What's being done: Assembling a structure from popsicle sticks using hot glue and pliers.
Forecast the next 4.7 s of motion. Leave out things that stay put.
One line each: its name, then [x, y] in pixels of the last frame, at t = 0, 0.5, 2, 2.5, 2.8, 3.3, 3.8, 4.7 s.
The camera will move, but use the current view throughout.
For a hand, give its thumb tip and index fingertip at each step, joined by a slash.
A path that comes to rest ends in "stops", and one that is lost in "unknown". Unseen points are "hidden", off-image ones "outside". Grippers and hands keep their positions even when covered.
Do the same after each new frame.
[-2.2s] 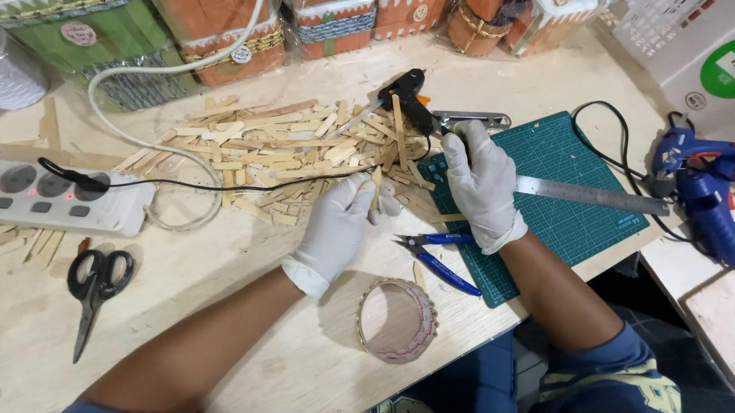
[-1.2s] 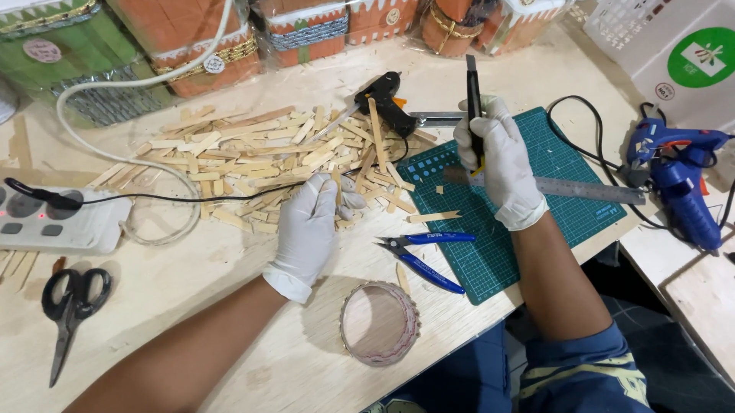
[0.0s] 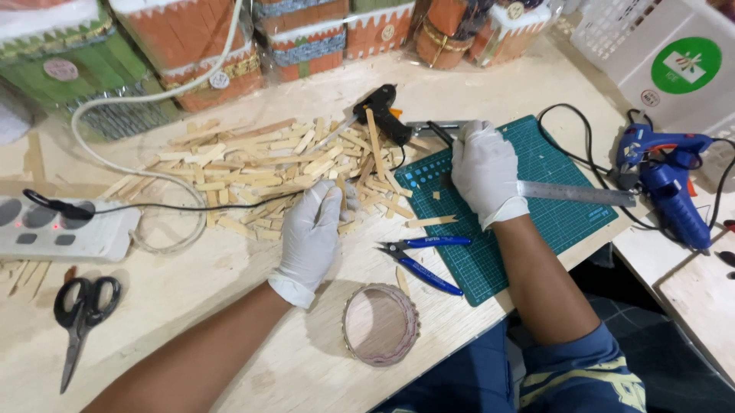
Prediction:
black and yellow utility knife: [446, 137] [456, 152] [456, 161] stops
black hot glue gun: [381, 109] [381, 109] [389, 94] [403, 58] [398, 75] [399, 81] [362, 121] [357, 129]
short pointed popsicle stick: [341, 189] [329, 176] [358, 180] [357, 178] [382, 231] [300, 128] [295, 137] [302, 139]
left hand: [338, 187]/[352, 193] [332, 188]/[344, 187] [355, 198]/[355, 186] [356, 196]/[353, 191] [368, 214]/[371, 213] [296, 147]/[290, 136] [295, 156]/[279, 139] [302, 158]/[287, 143]
right hand: [456, 145]/[466, 143] [458, 133]/[467, 131] [403, 125]/[416, 92] [420, 101]/[432, 57] [401, 113]/[416, 76] [393, 114]/[382, 96] [367, 140]/[377, 156] [360, 148]/[371, 169]

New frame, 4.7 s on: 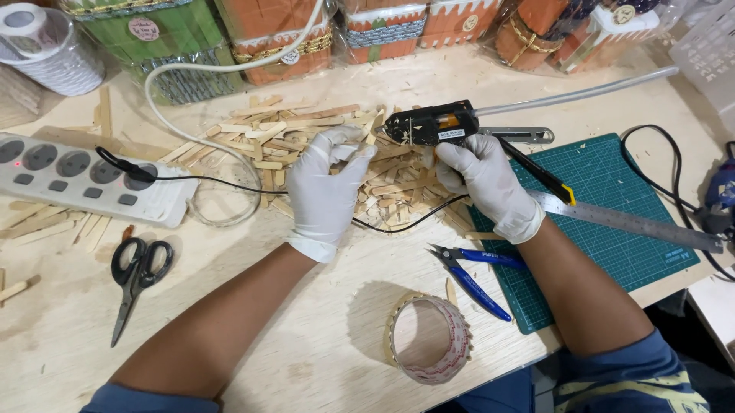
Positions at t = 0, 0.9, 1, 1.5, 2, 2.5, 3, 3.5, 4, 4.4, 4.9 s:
black hot glue gun: [436, 125] [431, 129] [431, 130] [444, 109] [472, 91] [459, 107] stops
tape roll ring covered with sticks: [428, 338] [428, 338] [428, 338] [428, 338] [428, 338] [428, 338] [428, 338] [428, 338] [435, 338] [450, 313] [442, 303]
short pointed popsicle stick: [374, 128] [372, 130] [373, 130] [374, 129] [383, 145] [412, 155] [408, 156] [589, 197] [584, 325] [531, 348] [470, 335]
left hand: [371, 149]/[358, 131] [367, 149]/[356, 131] [365, 150]/[356, 131] [365, 151]/[353, 131] [380, 156]/[353, 146] [402, 173]/[384, 150] [401, 174]/[386, 152] [500, 268]/[486, 249] [405, 327]/[404, 341] [445, 363]/[443, 319] [451, 355]/[436, 330]
right hand: [433, 146]/[442, 170] [425, 149]/[434, 170] [421, 148]/[432, 169] [439, 132]/[447, 144] [469, 119]/[483, 102] [434, 142]/[435, 127] [396, 174]/[403, 154] [581, 205]/[573, 198] [583, 339]/[586, 326] [528, 367]/[544, 352] [482, 344]/[496, 341]

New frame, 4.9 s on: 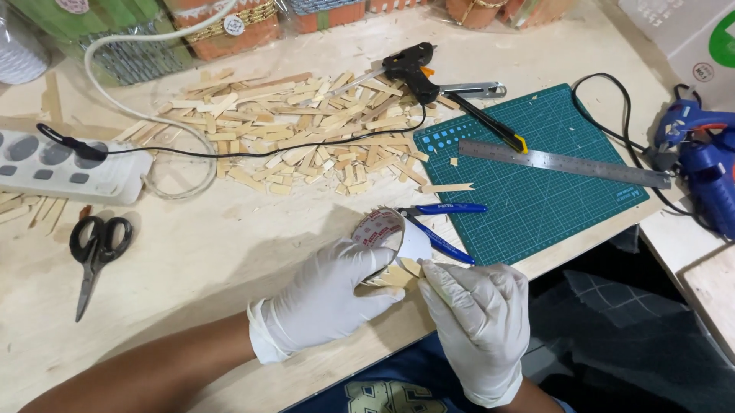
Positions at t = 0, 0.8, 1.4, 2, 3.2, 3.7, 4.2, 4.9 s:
tape roll ring covered with sticks: [390, 247] [386, 244] [382, 249] [385, 248] [379, 228] [362, 232] [354, 219] [362, 246]
short pointed popsicle stick: [410, 267] [398, 265] [400, 271] [397, 271] [391, 254] [373, 251] [367, 243] hidden
left hand: [401, 293]/[388, 273] [401, 280]/[400, 268] [391, 264]/[399, 269] [393, 271]/[379, 284] [382, 260]/[383, 237] [388, 260]/[382, 239] [379, 253]/[369, 244] [357, 289]/[354, 297]
right hand: [424, 276]/[431, 267] [417, 273]/[419, 262] [434, 276]/[434, 274] [412, 283]/[451, 281] [521, 337]/[511, 297] unknown

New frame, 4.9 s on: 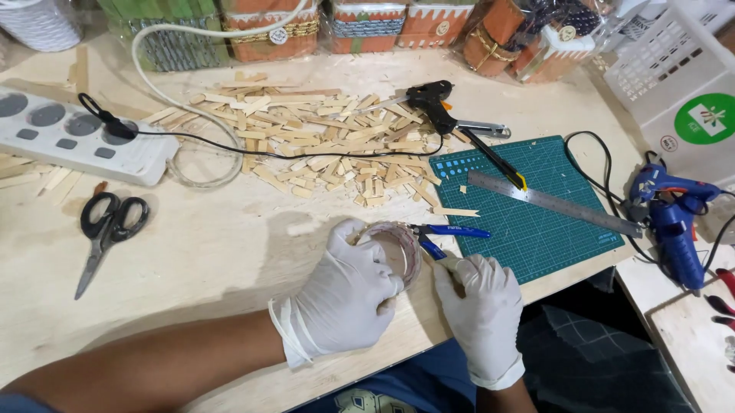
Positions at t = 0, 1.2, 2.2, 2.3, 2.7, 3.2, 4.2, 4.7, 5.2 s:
black hot glue gun: [431, 101] [431, 101] [434, 91] [444, 76] [504, 44] [488, 63] [475, 64] [470, 66] [458, 70]
short pointed popsicle stick: [432, 263] [382, 106] [437, 139] [439, 138] [395, 98] [372, 76] [403, 52] [405, 56] [408, 62]
left hand: [378, 295]/[373, 303] [384, 115]/[378, 105] [417, 141]/[423, 132] [415, 137]/[424, 130] [382, 108]/[385, 94] [367, 98]/[367, 85] [398, 72]/[393, 66] [402, 77]/[397, 69] [410, 80]/[404, 74]
right hand: [440, 261]/[451, 271] [386, 122]/[387, 124] [433, 115]/[459, 86] [441, 103]/[470, 73] [504, 71]/[490, 60] [501, 69]/[463, 69] [489, 72]/[451, 82] [482, 73]/[446, 86] [470, 74]/[437, 90]

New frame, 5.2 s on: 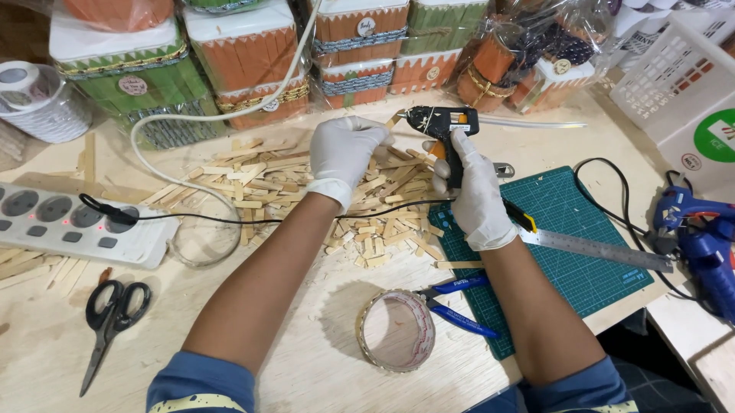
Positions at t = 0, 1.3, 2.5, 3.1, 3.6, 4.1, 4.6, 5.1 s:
black hot glue gun: [443, 124] [443, 124] [439, 125] [436, 127] [448, 122] [506, 113] [430, 115] [366, 131]
short pointed popsicle stick: [392, 122] [393, 120] [391, 119] [393, 114] [381, 111] [352, 75] [369, 13] [385, 33]
left hand: [395, 139]/[389, 132] [393, 138]/[389, 129] [389, 133]/[387, 128] [391, 130]/[385, 124] [376, 121]/[370, 122] [354, 98]/[349, 92] [361, 48]/[359, 40] [381, 63]/[373, 50]
right hand: [456, 128]/[424, 144] [439, 134]/[426, 156] [432, 143]/[426, 156] [440, 130]/[422, 146] [462, 125]/[438, 144] [513, 124]/[480, 128] [438, 140]/[435, 108] [371, 148]/[387, 115]

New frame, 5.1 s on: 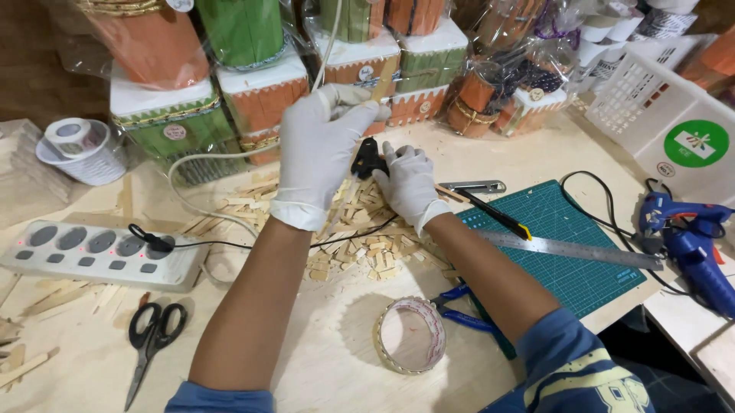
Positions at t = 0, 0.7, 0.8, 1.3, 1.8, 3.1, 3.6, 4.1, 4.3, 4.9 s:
tape roll ring covered with sticks: [410, 336] [410, 336] [410, 336] [410, 336] [410, 336] [411, 334] [407, 331] [409, 328] [414, 329] [426, 318]
short pointed popsicle stick: [385, 80] [483, 199] [491, 218] [491, 257] [511, 296] [515, 299] [511, 299] [507, 299] [502, 301] [495, 306]
left hand: [383, 103]/[375, 94] [487, 226]/[477, 210] [494, 241]/[481, 227] [484, 285]/[478, 269] [502, 323]/[497, 311] [430, 377]/[412, 367] [425, 367]/[414, 366] [435, 402]/[408, 344] [464, 387]/[421, 330] [423, 355]/[410, 349]
right hand: [374, 175]/[387, 146] [485, 210]/[483, 209] [506, 221]/[503, 221] [570, 282]/[556, 281] [489, 311]/[482, 293] [502, 311]/[509, 297] [499, 309]/[504, 296] [496, 313]/[503, 300] [492, 315]/[499, 301] [489, 320]/[501, 311]

